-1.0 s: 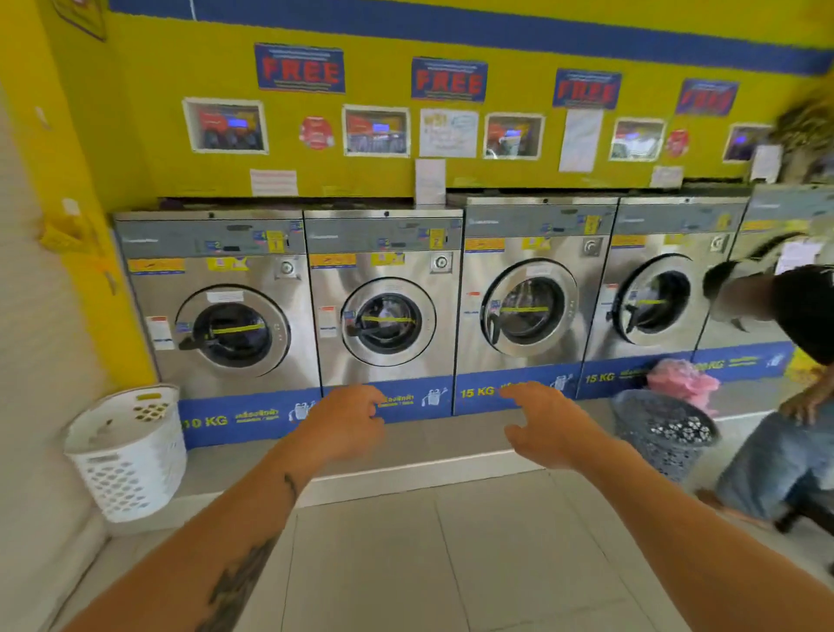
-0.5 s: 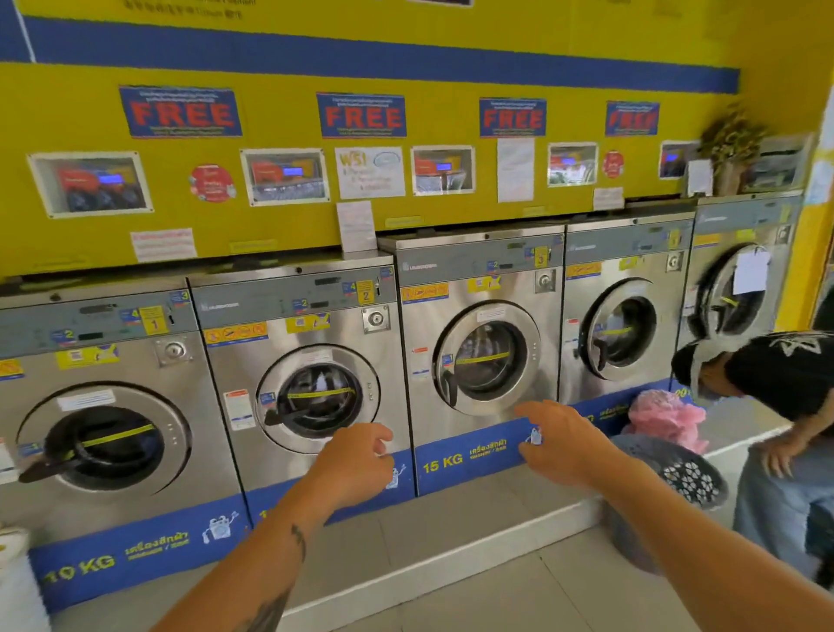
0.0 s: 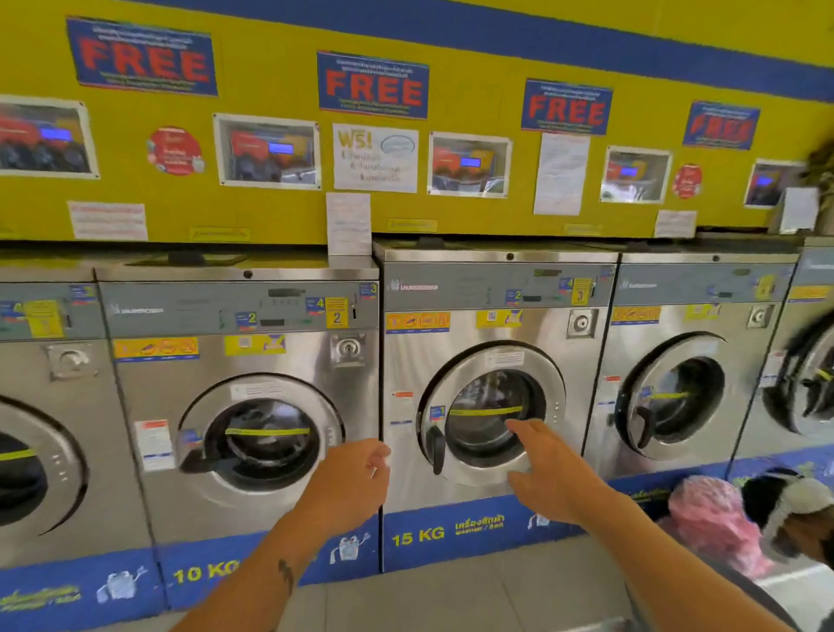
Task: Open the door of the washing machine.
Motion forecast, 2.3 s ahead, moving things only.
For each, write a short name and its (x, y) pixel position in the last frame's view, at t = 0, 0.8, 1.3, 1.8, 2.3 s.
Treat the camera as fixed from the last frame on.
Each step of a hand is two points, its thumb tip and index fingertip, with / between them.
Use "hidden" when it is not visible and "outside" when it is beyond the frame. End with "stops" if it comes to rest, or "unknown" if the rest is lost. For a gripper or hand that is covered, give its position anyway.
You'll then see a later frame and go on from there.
round steel washing machine door: (493, 414) (499, 397) (495, 403) (521, 419) (577, 448)
left hand: (385, 456)/(396, 449) (478, 374)/(467, 349) (481, 384)/(464, 357) (513, 397)/(514, 380) (554, 373)/(571, 361)
right hand: (510, 467)/(503, 416) (511, 359)/(504, 337) (504, 370)/(498, 342) (539, 371)/(527, 360) (585, 387)/(588, 387)

